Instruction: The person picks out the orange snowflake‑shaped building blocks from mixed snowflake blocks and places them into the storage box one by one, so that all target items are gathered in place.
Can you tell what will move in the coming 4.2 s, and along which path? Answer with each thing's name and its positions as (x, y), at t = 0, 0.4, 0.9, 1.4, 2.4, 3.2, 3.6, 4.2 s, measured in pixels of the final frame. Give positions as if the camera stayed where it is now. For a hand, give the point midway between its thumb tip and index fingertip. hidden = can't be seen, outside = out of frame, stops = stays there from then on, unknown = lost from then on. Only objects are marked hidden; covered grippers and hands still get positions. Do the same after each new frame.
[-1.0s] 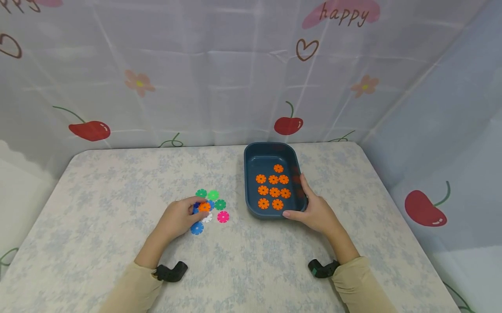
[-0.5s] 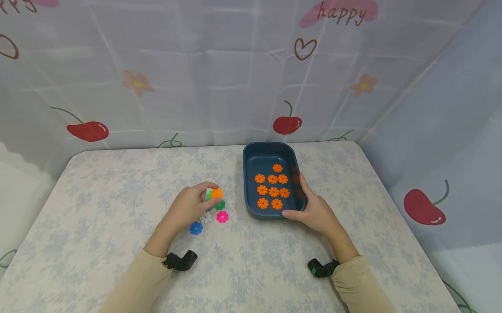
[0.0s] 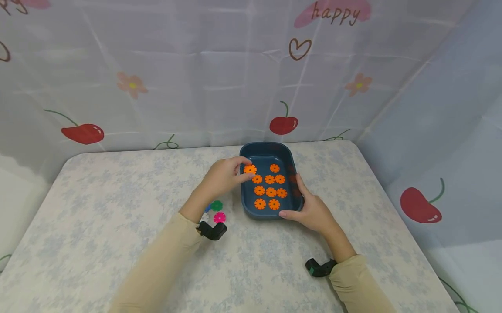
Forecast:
orange snowflake block: (250, 170) (262, 166) (265, 167) (264, 169) stops
left hand: (255, 171) (266, 167) (270, 168) (269, 170) (272, 158) (190, 183) (184, 217) (192, 218)

